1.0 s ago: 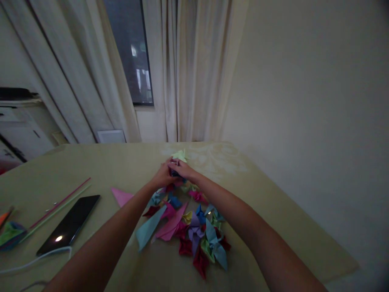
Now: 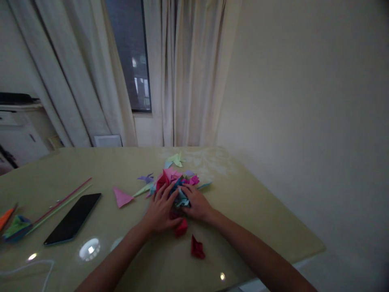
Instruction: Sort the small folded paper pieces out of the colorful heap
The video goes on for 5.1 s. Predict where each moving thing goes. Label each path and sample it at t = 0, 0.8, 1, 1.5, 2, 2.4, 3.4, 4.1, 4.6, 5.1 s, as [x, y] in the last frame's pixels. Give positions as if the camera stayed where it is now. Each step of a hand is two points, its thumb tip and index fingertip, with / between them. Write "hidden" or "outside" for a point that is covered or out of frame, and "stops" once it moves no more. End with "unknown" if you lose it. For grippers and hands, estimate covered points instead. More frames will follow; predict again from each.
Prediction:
heap of colorful folded papers: [175, 190] [154, 190] [154, 190] [154, 190] [145, 195] [142, 194] [138, 193] stops
left hand: [179, 215]/[179, 188] [167, 211]/[176, 197] [167, 208]/[173, 196] [190, 251]/[203, 234] [185, 226]/[183, 224] [191, 224]/[195, 217] [172, 212]/[177, 208] [169, 211]/[174, 207] [170, 211]/[173, 207] [164, 207]/[169, 201]

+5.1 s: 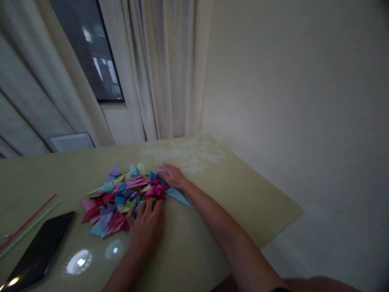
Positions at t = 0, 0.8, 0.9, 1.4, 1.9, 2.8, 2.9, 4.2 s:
light blue paper plane: [177, 195] [177, 195] [182, 210] [177, 205] [174, 198] [183, 206] [184, 206] [198, 186]
left hand: [159, 209]/[163, 201] [170, 208]/[170, 194] [172, 207]/[171, 195] [173, 206]/[172, 208] [166, 200]/[169, 198] [188, 215]/[183, 214] [189, 217]/[184, 216] [164, 188]/[171, 180]
right hand: [159, 173]/[158, 169] [176, 191]/[173, 189] [175, 203]/[173, 194] [178, 207]/[178, 204] [181, 192]/[183, 191] [182, 188]/[178, 197] [182, 188]/[178, 198] [208, 168]/[201, 172]

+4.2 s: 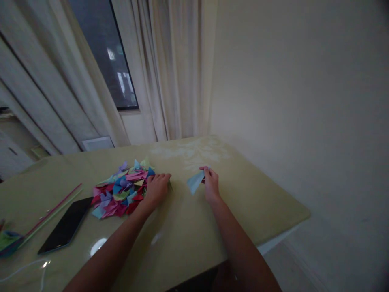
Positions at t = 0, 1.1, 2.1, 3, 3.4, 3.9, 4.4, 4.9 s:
light blue paper plane: [195, 182] [187, 187] [187, 190] [186, 191] [187, 190] [186, 191] [195, 181] [204, 177]
small pale green paper butterfly: [169, 183] [172, 190] [172, 192] [168, 190] [170, 186] [169, 185] [182, 178] [190, 168]
left hand: [166, 182]/[172, 176] [169, 189]/[170, 190] [169, 190]/[170, 188] [166, 189]/[168, 188] [170, 192]/[171, 191] [170, 192]/[169, 192] [161, 187]/[161, 179] [156, 192]/[157, 188]
right hand: [205, 164]/[200, 169] [172, 186]/[176, 188] [171, 192]/[175, 192] [172, 195]/[172, 189] [172, 191]/[173, 190] [170, 193]/[173, 190] [184, 176]/[184, 177] [195, 166]/[194, 167]

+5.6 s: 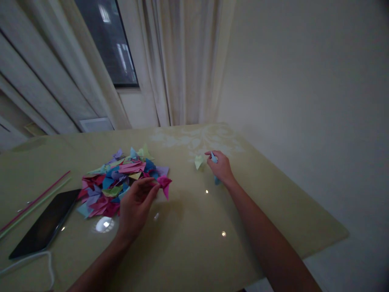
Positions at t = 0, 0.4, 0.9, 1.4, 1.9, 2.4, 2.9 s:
light blue paper plane: [216, 169] [199, 208] [186, 220] stops
small magenta paper butterfly: [164, 186] [165, 184] [170, 187] [167, 186] [207, 156] [216, 164] [207, 165]
small magenta paper butterfly: hidden hidden hidden hidden hidden [153, 179] [163, 186]
left hand: [160, 187]/[154, 179] [163, 189]/[157, 184] [169, 194]/[165, 190] [171, 198]/[169, 194] [154, 187]/[153, 175] [149, 185]/[150, 181] [156, 189]/[158, 187]
right hand: [209, 159]/[205, 154] [176, 187]/[180, 189] [170, 202]/[168, 185] [171, 197]/[164, 183] [209, 157]/[208, 155] [219, 163]/[216, 160] [201, 166]/[200, 164]

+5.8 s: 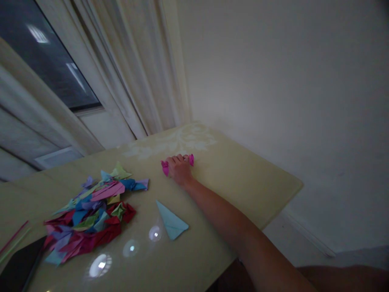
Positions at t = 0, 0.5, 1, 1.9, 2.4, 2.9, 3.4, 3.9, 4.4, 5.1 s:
light blue paper plane: [172, 222] [172, 222] [172, 222] [167, 217] [184, 185] [173, 195] [171, 196] [164, 204] [158, 215] [159, 216]
small magenta paper butterfly: [165, 167] [172, 164] [177, 162] stops
lavender paper plane: [143, 184] [143, 184] [143, 184] [143, 184] [163, 197] [159, 213] [158, 211] [153, 204] [159, 196] hidden
right hand: [168, 163]/[168, 163] [172, 159]/[174, 158] [179, 156]/[179, 157] [161, 235]/[160, 205] [176, 182]/[178, 184] [166, 184]/[170, 188] [164, 186]/[170, 186] [161, 194]/[166, 192] [157, 205]/[165, 199] [154, 212]/[159, 206]

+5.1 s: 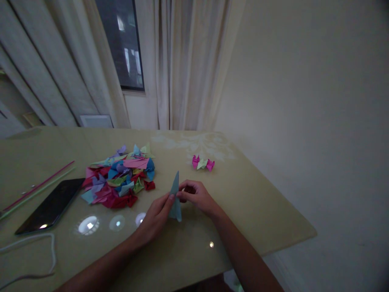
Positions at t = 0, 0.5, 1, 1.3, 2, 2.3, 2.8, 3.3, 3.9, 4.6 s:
light blue paper plane: [176, 200] [175, 202] [191, 198] [186, 195] hidden hidden hidden hidden hidden hidden
lavender paper plane: hidden hidden hidden [185, 197] [199, 218] stops
small red paper butterfly: [150, 186] [150, 186] [150, 186] [150, 186] [168, 189] [178, 195] [194, 179] stops
small red paper butterfly: hidden hidden hidden hidden [129, 200] [129, 200] [143, 183] [175, 194] [204, 177] [206, 180]
small blue paper butterfly: [151, 170] [151, 170] [151, 170] [151, 170] [151, 170] [151, 170] [151, 170] [151, 170] [162, 179] [170, 184]
left hand: [176, 195]/[183, 197] [171, 192]/[175, 183] [168, 186]/[168, 186] [173, 190]/[173, 192] [165, 192]/[168, 192] [171, 194]/[172, 193] [140, 181]/[142, 179] [170, 191]/[173, 189] [163, 191]/[163, 191] [164, 187]/[165, 186]
right hand: [176, 196]/[177, 193] [179, 213]/[181, 210] [190, 215]/[183, 194] [183, 203]/[183, 195] [188, 212]/[187, 199] [178, 194]/[178, 195] [197, 182]/[196, 181] [177, 194]/[176, 185] [207, 177]/[204, 174] [204, 175]/[203, 174]

